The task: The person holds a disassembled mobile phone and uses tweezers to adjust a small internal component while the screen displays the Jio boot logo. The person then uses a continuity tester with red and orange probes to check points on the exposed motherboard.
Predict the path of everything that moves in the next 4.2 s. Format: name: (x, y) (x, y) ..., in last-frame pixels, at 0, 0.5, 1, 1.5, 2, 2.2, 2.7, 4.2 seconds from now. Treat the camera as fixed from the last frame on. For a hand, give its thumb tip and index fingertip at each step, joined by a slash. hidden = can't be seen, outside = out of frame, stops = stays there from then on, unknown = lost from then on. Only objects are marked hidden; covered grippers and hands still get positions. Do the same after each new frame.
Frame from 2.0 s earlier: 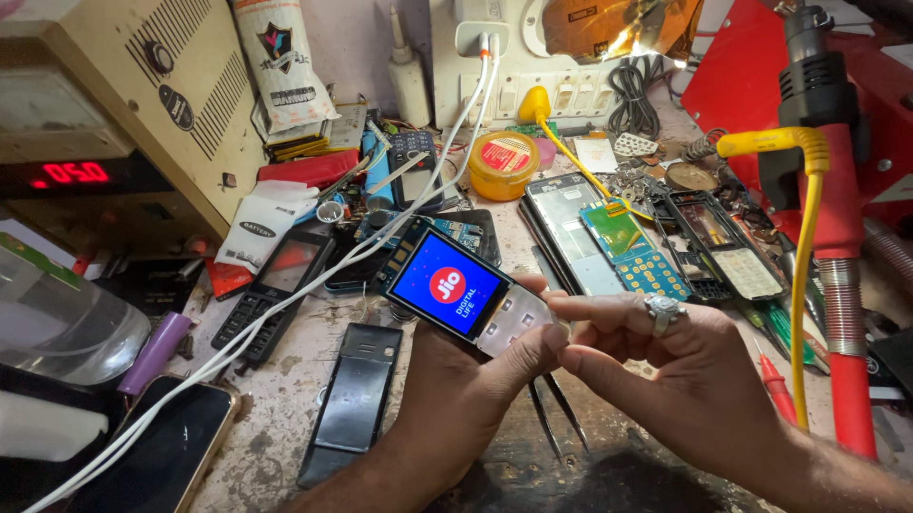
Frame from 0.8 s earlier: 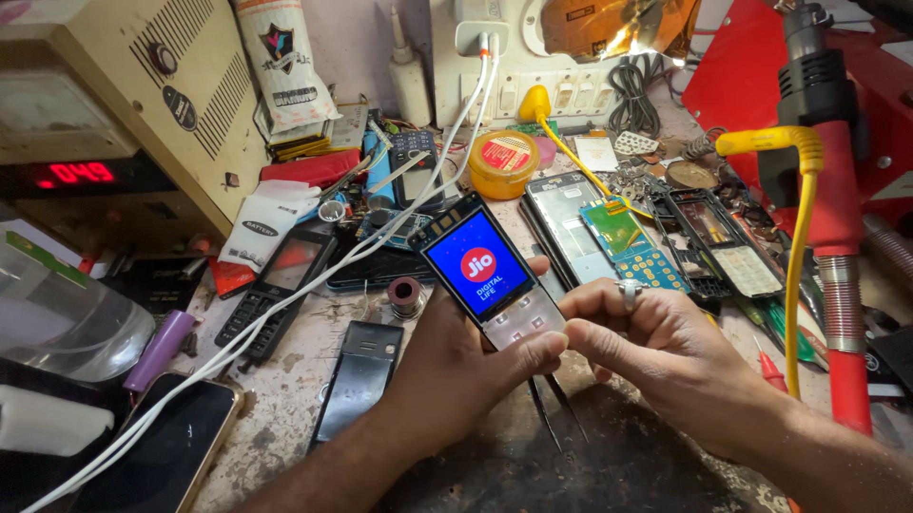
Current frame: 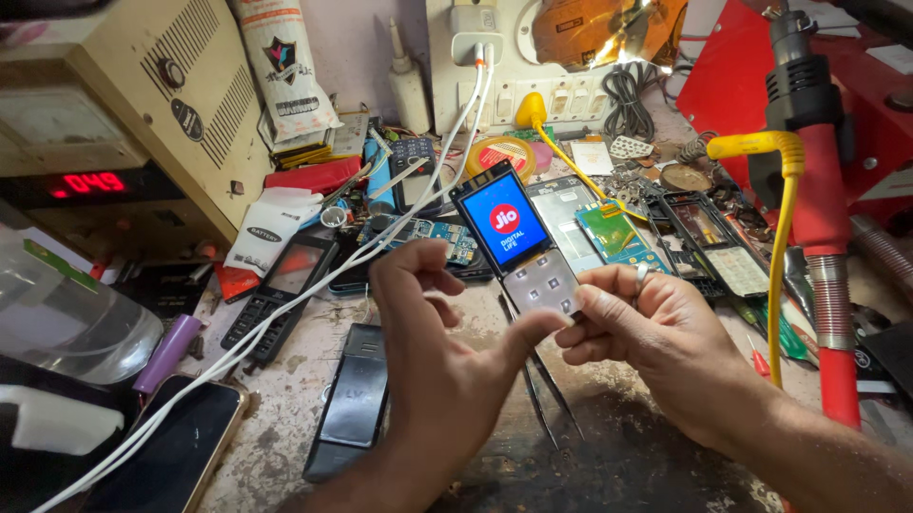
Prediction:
disassembled Jio phone: (519, 251) (503, 286) (501, 272) (500, 278) (516, 265) (517, 259) (546, 264) (574, 261)
translucent keypad film: (544, 285) (534, 331) (528, 325) (538, 315) (524, 309) (526, 300) (533, 314) (517, 296)
left hand: (552, 319)/(438, 246) (571, 351)/(545, 301) (550, 328)/(540, 302) (547, 330)/(535, 327) (521, 304)/(513, 300) (523, 308)/(512, 296) (535, 336)/(525, 311) (497, 282)/(506, 291)
right hand: (590, 290)/(572, 302) (571, 319)/(584, 306) (573, 317)/(584, 297) (577, 319)/(576, 295) (590, 302)/(570, 272) (590, 305)/(557, 288) (576, 307)/(555, 294) (586, 288)/(578, 275)

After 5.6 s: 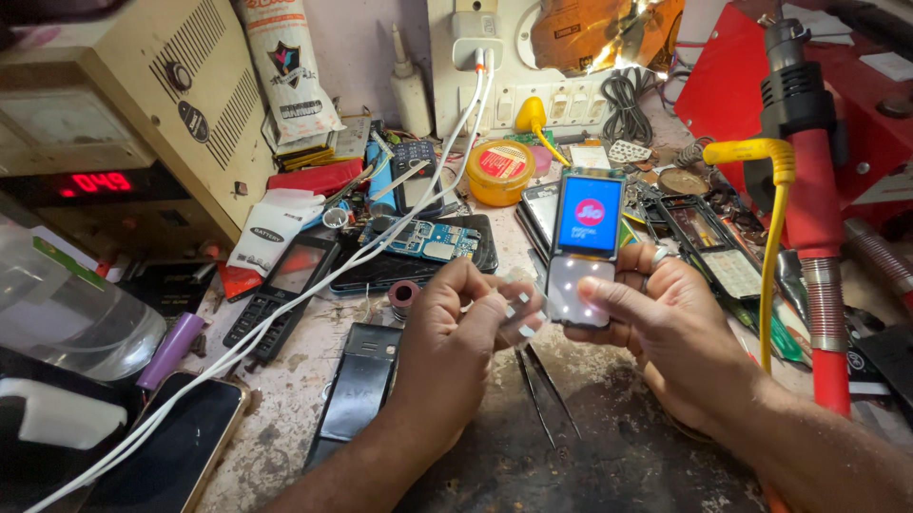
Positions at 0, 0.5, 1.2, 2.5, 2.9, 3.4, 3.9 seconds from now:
disassembled Jio phone: (585, 249) (625, 217) (614, 221) (540, 285) (543, 287) (532, 286) (533, 294)
left hand: (501, 298)/(494, 305) (473, 265)/(464, 246) (418, 255)/(437, 198) (525, 313)/(548, 294) (542, 338)/(552, 294) (531, 354)/(548, 294) (537, 335)/(541, 301)
right hand: (593, 283)/(587, 264) (625, 247)/(632, 227) (612, 254)/(612, 233) (583, 298)/(556, 304) (572, 309)/(546, 311) (567, 352)/(531, 303) (569, 342)/(534, 305)

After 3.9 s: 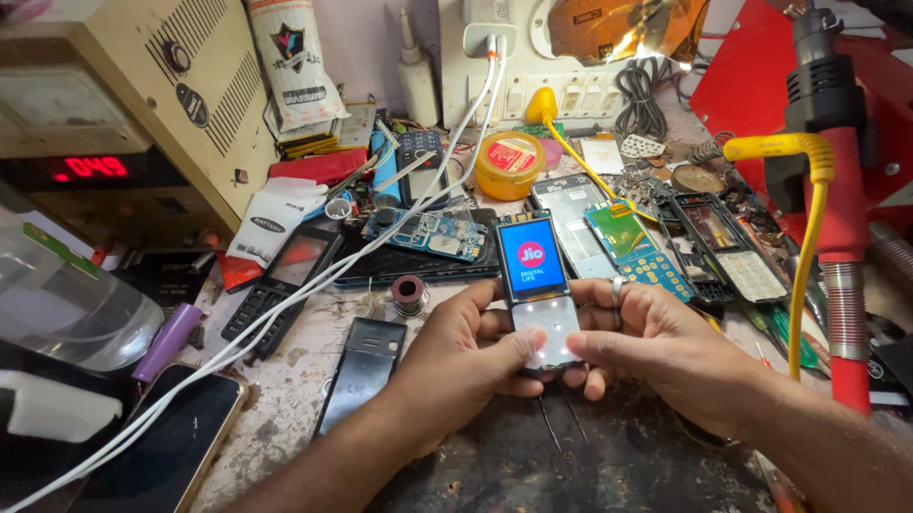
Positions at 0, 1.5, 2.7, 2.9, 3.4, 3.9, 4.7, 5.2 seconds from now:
left hand: (543, 334)/(547, 299) (539, 333)/(540, 294) (526, 305)/(552, 305) (522, 304)/(545, 288) (529, 307)/(554, 291) (530, 305)/(554, 295) (523, 309)/(546, 291) (540, 356)/(535, 271)
right hand: (575, 341)/(539, 302) (566, 337)/(552, 325) (580, 306)/(551, 330) (581, 305)/(550, 328) (581, 308)/(546, 316) (582, 308)/(551, 321) (576, 311)/(548, 324) (570, 342)/(544, 313)

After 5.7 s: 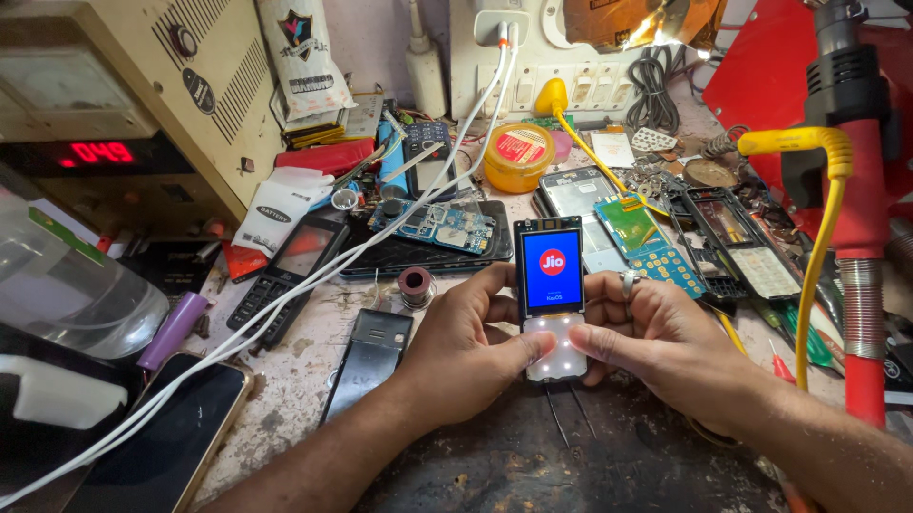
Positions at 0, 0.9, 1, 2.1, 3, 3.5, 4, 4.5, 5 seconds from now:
disassembled Jio phone: (553, 299) (554, 288) (552, 288) (538, 277) (518, 254) (518, 260) (522, 262) stops
metal tweezers: (568, 409) (568, 409) (568, 409) (568, 409) (566, 342) (566, 319) stops
left hand: (546, 341)/(541, 278) (546, 327)/(546, 297) (546, 326)/(548, 297) (537, 306)/(539, 282) (519, 279)/(521, 253) (518, 293)/(522, 258) (524, 295)/(532, 253) stops
right hand: (575, 332)/(552, 314) (575, 318)/(554, 305) (573, 316)/(554, 305) (555, 300)/(540, 295) (563, 361)/(576, 308) (574, 315)/(581, 304) (566, 341)/(579, 308) (561, 332)/(573, 297) (563, 327)/(572, 294)

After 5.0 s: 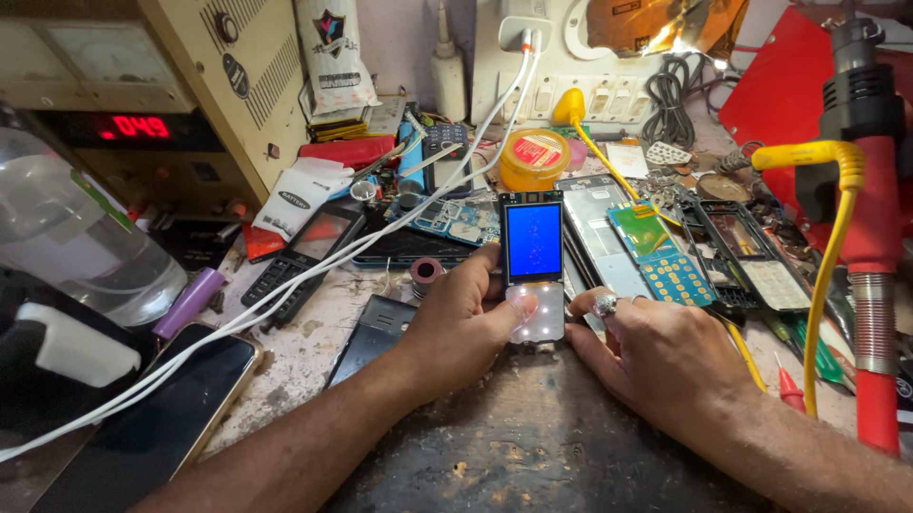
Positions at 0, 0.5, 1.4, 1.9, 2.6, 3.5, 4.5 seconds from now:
left hand: (532, 299)/(541, 260) (537, 298)/(545, 264) (534, 299)/(543, 261) (537, 300)/(544, 259) (544, 320)/(532, 267) stops
right hand: (569, 335)/(579, 303) (589, 322)/(581, 284) (557, 350)/(588, 343) (563, 356)/(600, 357) (552, 367)/(560, 306) (553, 367)/(562, 308) (551, 370)/(559, 301)

